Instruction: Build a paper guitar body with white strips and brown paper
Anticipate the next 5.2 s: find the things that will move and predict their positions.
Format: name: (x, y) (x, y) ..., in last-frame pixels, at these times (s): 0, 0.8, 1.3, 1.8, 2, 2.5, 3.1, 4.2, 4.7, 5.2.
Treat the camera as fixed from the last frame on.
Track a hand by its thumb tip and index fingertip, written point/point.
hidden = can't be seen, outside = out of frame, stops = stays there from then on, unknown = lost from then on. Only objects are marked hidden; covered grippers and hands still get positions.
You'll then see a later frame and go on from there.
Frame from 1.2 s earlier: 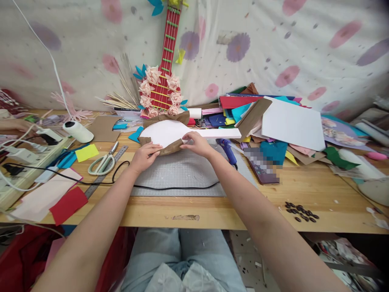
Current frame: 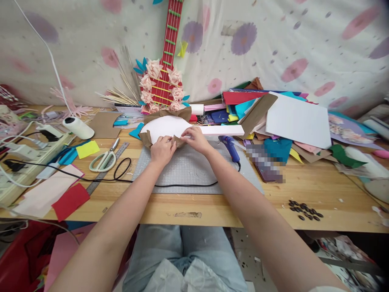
left hand: (175, 142)/(175, 142) (181, 145)/(176, 139) (177, 143)/(176, 141) (177, 144)/(177, 141) (178, 144)/(177, 141) (178, 144)/(176, 142) (178, 144)/(176, 142) (169, 148)/(169, 131) (166, 152)/(166, 138) (165, 151)/(165, 139)
right hand: (180, 138)/(181, 138) (183, 138)/(184, 136) (186, 146)/(184, 149) (187, 148)/(185, 148) (186, 149)/(183, 150) (183, 152)/(180, 153) (184, 151)/(181, 153) (182, 149)/(186, 142) (176, 149)/(179, 134) (176, 145)/(177, 135)

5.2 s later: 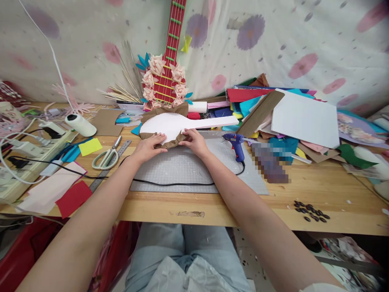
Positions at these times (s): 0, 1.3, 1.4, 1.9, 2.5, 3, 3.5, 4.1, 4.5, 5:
white and brown paper guitar body: (169, 127) (169, 127) (170, 126) (167, 127) (166, 127) (165, 127) (165, 127) (164, 133) stops
white-handled scissors: (109, 157) (109, 157) (109, 157) (109, 157) (109, 157) (109, 157) (109, 157) (109, 157) (110, 155) (106, 128)
left hand: (168, 150)/(168, 137) (163, 152)/(165, 137) (158, 152)/(163, 137) (159, 136)/(160, 137) (132, 132)/(136, 140) (133, 132)/(134, 138) (138, 130)/(140, 128) (123, 129)/(123, 124) (123, 147)/(110, 149) (115, 126)/(112, 124)
right hand: (179, 143)/(180, 133) (184, 144)/(183, 131) (191, 145)/(187, 131) (219, 159)/(220, 162) (215, 151)/(222, 165) (217, 151)/(219, 161) (217, 151)/(219, 159) (217, 151)/(218, 157) (217, 152)/(218, 158) (209, 149)/(208, 154)

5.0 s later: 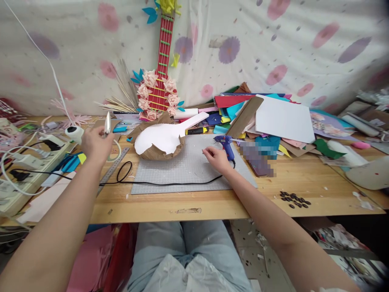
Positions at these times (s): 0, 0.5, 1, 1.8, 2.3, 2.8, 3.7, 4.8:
white-handled scissors: (108, 136) (180, 143) (199, 143) (195, 146) (192, 146) (192, 146) (189, 148) (186, 151)
left hand: (115, 135)/(113, 133) (180, 130)/(182, 131) (175, 145)/(174, 138) (170, 149)/(171, 145) (172, 147)/(173, 146) (172, 147)/(173, 146) (170, 147)/(171, 146) (170, 150)/(168, 146)
right hand: (202, 151)/(202, 155) (176, 150)/(175, 150) (192, 147)/(197, 144) (194, 155)/(199, 147) (193, 153)/(195, 142) (193, 152)/(197, 143) (190, 153)/(193, 146) (187, 158)/(192, 150)

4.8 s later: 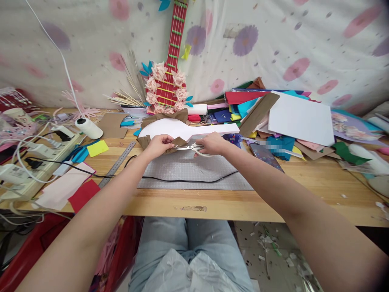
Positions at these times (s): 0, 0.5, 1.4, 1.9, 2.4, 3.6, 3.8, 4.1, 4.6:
left hand: (176, 146)/(174, 142) (182, 148)/(178, 142) (172, 150)/(171, 150) (175, 150)/(173, 149) (178, 148)/(176, 148) (177, 153)/(175, 153) (179, 149)/(177, 150) (180, 149)/(178, 149) (177, 149)/(175, 149)

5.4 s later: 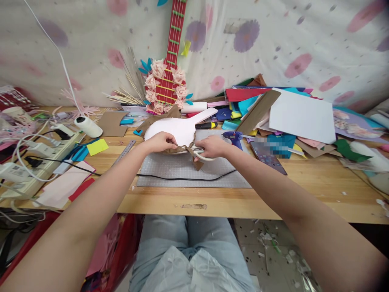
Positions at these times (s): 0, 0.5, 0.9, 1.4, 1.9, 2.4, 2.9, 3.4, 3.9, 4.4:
jagged brown paper offcut: (189, 152) (188, 152) (188, 151) (187, 151) (187, 150) (183, 150) (176, 146) stops
left hand: (177, 148)/(176, 147) (177, 147)/(176, 146) (177, 147)/(176, 146) (177, 146)/(175, 145) (177, 146)/(175, 144) (178, 144)/(177, 143) (165, 146)/(165, 140) (165, 146)/(161, 145) (165, 148)/(163, 148) (168, 144)/(164, 145)

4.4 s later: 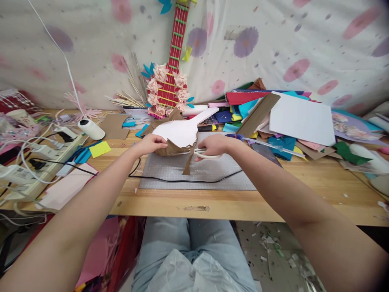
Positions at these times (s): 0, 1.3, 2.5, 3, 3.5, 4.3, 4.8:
white-handled scissors: (196, 152) (187, 155) (185, 154) (181, 155) (188, 155) (209, 145) (211, 145)
jagged brown paper offcut: (176, 149) (175, 147) (175, 145) (174, 145) (168, 130) (109, 150) (109, 154)
left hand: (170, 147)/(166, 147) (171, 144)/(167, 145) (174, 142)/(170, 143) (174, 142)/(170, 144) (164, 130)/(161, 129) (106, 138)/(106, 135) (172, 138)/(170, 125)
right hand: (194, 161)/(198, 154) (181, 162)/(192, 156) (178, 163)/(188, 151) (176, 162)/(185, 151) (182, 161)/(193, 154) (205, 145)/(210, 149) (209, 148)/(212, 148)

